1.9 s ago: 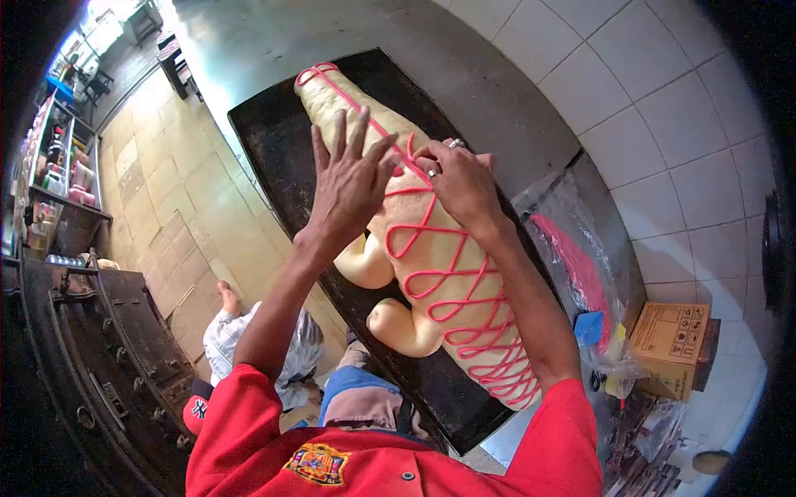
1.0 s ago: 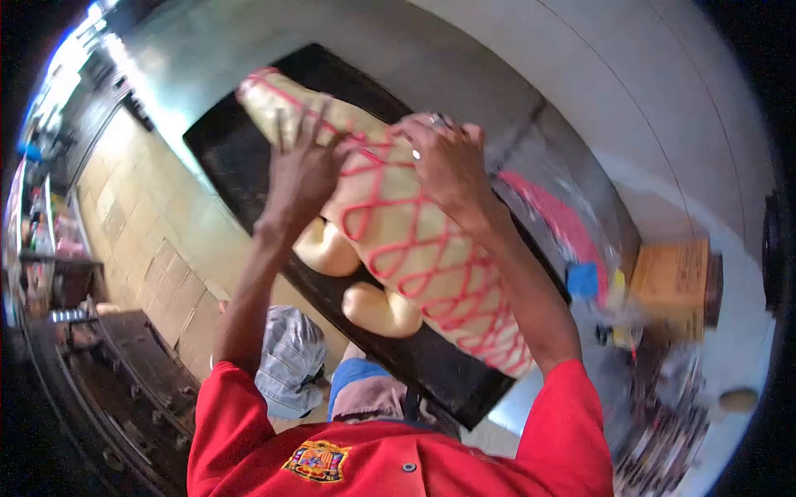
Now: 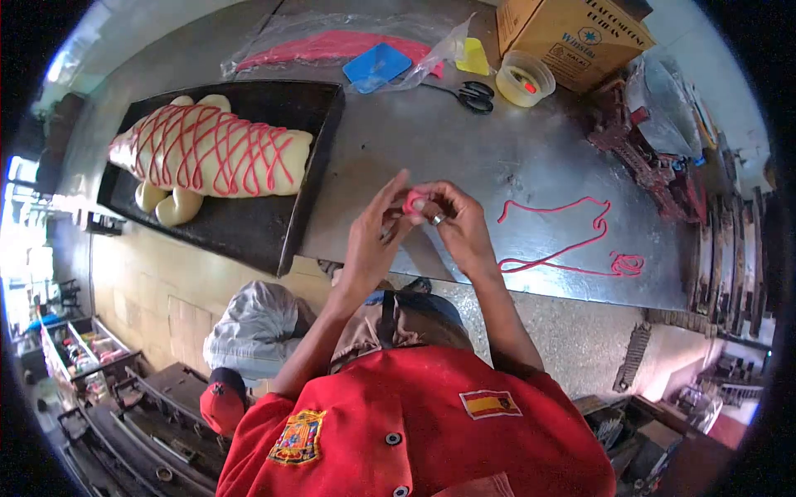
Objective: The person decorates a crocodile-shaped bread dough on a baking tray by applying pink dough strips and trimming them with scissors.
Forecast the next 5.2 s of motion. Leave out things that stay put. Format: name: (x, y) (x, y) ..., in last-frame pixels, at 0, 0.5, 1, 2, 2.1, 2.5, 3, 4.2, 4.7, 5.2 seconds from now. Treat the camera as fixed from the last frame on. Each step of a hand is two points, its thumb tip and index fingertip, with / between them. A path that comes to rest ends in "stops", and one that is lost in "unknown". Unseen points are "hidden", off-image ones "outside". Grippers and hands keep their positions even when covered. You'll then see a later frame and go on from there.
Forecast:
small lump of pink dough: (414, 201) (399, 212) (359, 193) stops
thin pink dough strip: hidden (446, 251) hidden hidden (422, 202) hidden hidden (430, 203) (421, 210) (369, 220)
left hand: (409, 214)/(407, 186) (396, 207)/(407, 204) (356, 200)/(357, 177) (461, 190)/(447, 155) (465, 239)/(451, 202) (454, 235)/(450, 196) (430, 223)/(432, 187) (407, 219)/(394, 189) (399, 241)/(383, 209) (360, 236)/(352, 192)
right hand: (418, 204)/(415, 194) (454, 248)/(447, 244) (403, 210)/(431, 165) (469, 316)/(474, 286) (468, 320)/(477, 289) (471, 287)/(472, 254) (427, 225)/(440, 185) (438, 235)/(464, 192) (445, 247)/(460, 211) (380, 211)/(381, 206)

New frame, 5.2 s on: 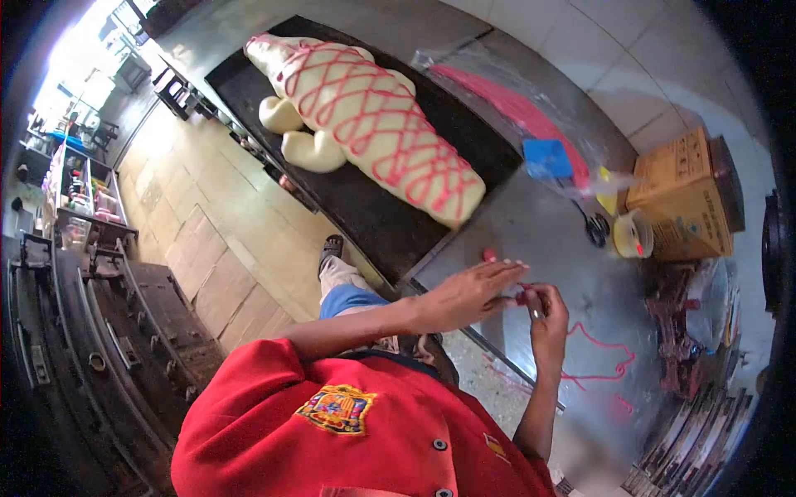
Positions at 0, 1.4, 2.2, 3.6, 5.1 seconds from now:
black-handled scissors: (592, 225) (592, 225) (592, 225) (592, 225) (433, 268)
thin pink dough strip: (520, 297) (248, 20) (250, 24) hidden (224, 103)
left hand: (511, 307)/(526, 271) (274, 53)/(281, 42) (276, 52)/(288, 47) (290, 70)/(305, 58) (213, 84)/(214, 77)
right hand: (528, 294)/(528, 290) (284, 46)/(291, 46) (281, 69)/(293, 53) (594, 240)/(597, 226) (418, 265)/(443, 264)

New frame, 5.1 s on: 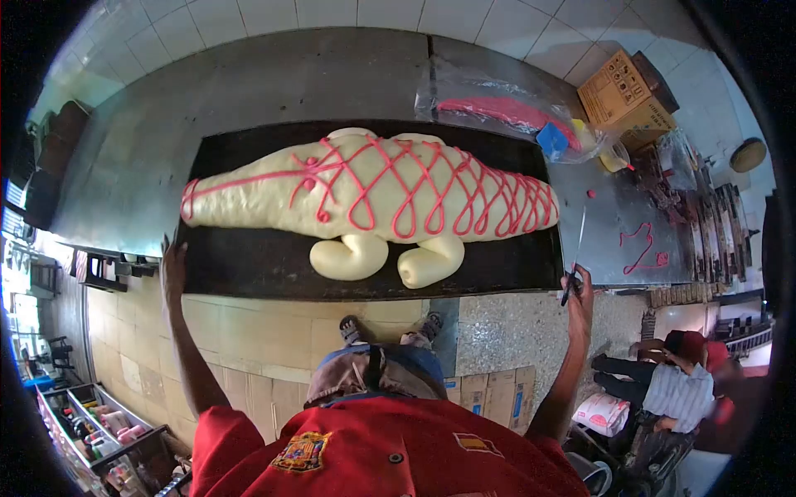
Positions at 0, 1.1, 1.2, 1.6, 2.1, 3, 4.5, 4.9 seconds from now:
black baking tray with crocodile-shaped dough: (371, 209) (278, 243) (283, 249) (307, 248) (312, 248) (313, 240) (307, 247) (306, 249)
black-handled scissors: (573, 273) (407, 80) (420, 83) (453, 276) (405, 298) (393, 305) (416, 210) (414, 210)
left hand: (183, 245)/(174, 235) (263, 437)/(256, 432) (289, 439)/(290, 438) (362, 419)/(343, 417) (277, 427)/(283, 405) (297, 412)/(299, 402) (323, 417)/(323, 406) (332, 418)/(331, 407)
right hand: (565, 278)/(572, 267) (409, 93)/(413, 78) (415, 94)/(419, 79) (461, 289)/(441, 275) (409, 288)/(402, 293) (390, 312)/(388, 298) (421, 191)/(410, 207) (418, 198)/(405, 203)

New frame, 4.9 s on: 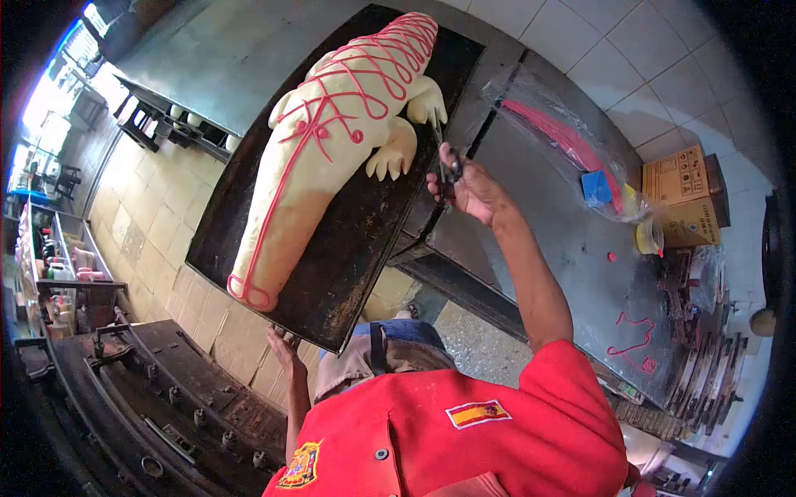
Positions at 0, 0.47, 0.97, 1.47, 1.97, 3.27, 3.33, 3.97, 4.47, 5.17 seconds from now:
black baking tray with crocodile-shaped dough: (333, 168) (331, 166) (324, 182) stops
black-handled scissors: (443, 159) (432, 152) (360, 295) (328, 299) (337, 290) (366, 251) (368, 246) (368, 223) (381, 206) (397, 181)
left hand: (269, 329)/(274, 321) (261, 324)/(268, 316) (262, 314)/(276, 307) (275, 347)/(287, 343) (264, 330)/(276, 325) (264, 327)/(276, 323) stops
right hand: (450, 142)/(437, 152) (430, 145)/(423, 150) (395, 317)/(369, 286) (357, 319)/(332, 291) (363, 310)/(341, 281) (396, 277)/(382, 249) (394, 271)/(380, 243) (389, 241)/(379, 216) (407, 228)/(396, 204) (424, 204)/(414, 180)

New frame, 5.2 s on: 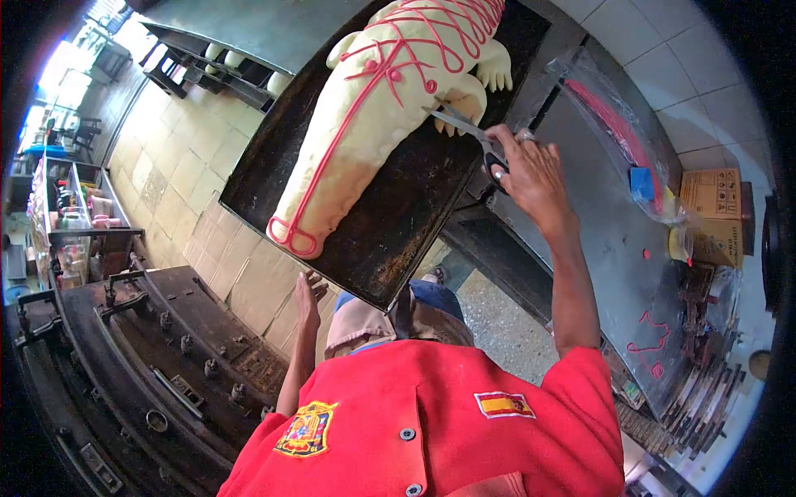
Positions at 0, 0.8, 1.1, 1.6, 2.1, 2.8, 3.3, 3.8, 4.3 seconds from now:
black baking tray with crocodile-shaped dough: (379, 128) (379, 128) (379, 128) (390, 115) (381, 108) (390, 101) (398, 152) (470, 161) (478, 148)
black-handled scissors: (479, 135) (410, 176) (403, 192) (516, 187) (585, 112) (575, 89) (580, 240) (606, 310) (621, 307)
left hand: (301, 272)/(313, 270) (294, 273)/(307, 270) (293, 269)/(307, 264) (336, 271)/(327, 255) (260, 251)/(240, 239) (194, 191)/(191, 180) (193, 130)/(194, 118) (287, 60)/(301, 36) (266, 90)/(252, 77)
right hand: (503, 164)/(497, 137) (448, 201)/(434, 173) (440, 219)/(423, 188) (529, 219)/(529, 184) (577, 122)/(588, 111) (577, 101)/(587, 88) (576, 243)/(595, 235) (601, 306)/(616, 307) (615, 306)/(621, 288)

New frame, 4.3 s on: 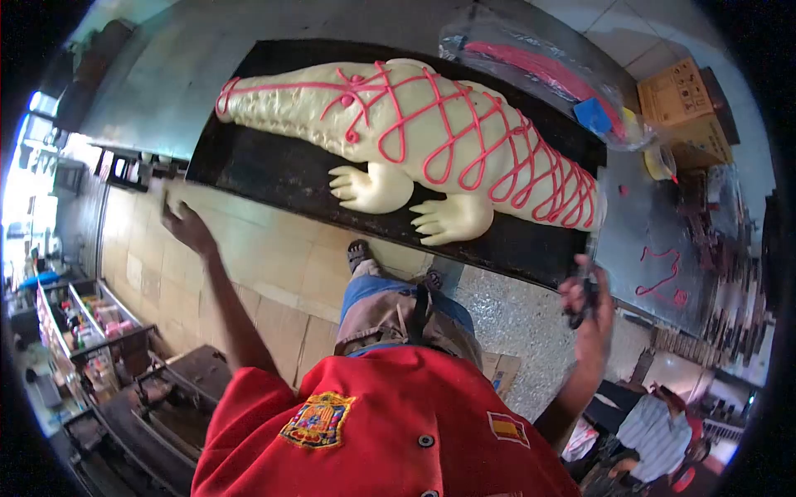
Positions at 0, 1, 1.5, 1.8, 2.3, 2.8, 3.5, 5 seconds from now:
black-handled scissors: (587, 283) (451, 235) (495, 220) (505, 214) (512, 252) (540, 255) (558, 249) (599, 276)
left hand: (179, 199)/(165, 192) (305, 285)/(300, 278) (339, 306)/(334, 299) (339, 303)/(334, 295) (346, 303)/(341, 295) (349, 305)/(344, 297) (357, 297)/(352, 288) (383, 302)/(377, 292)
right hand: (576, 288)/(584, 259) (497, 237)/(453, 240) (543, 222)/(495, 232) (542, 217)/(512, 226) (545, 254)/(509, 252) (577, 256)/(536, 260) (588, 248)/(552, 251) (617, 282)/(594, 275)

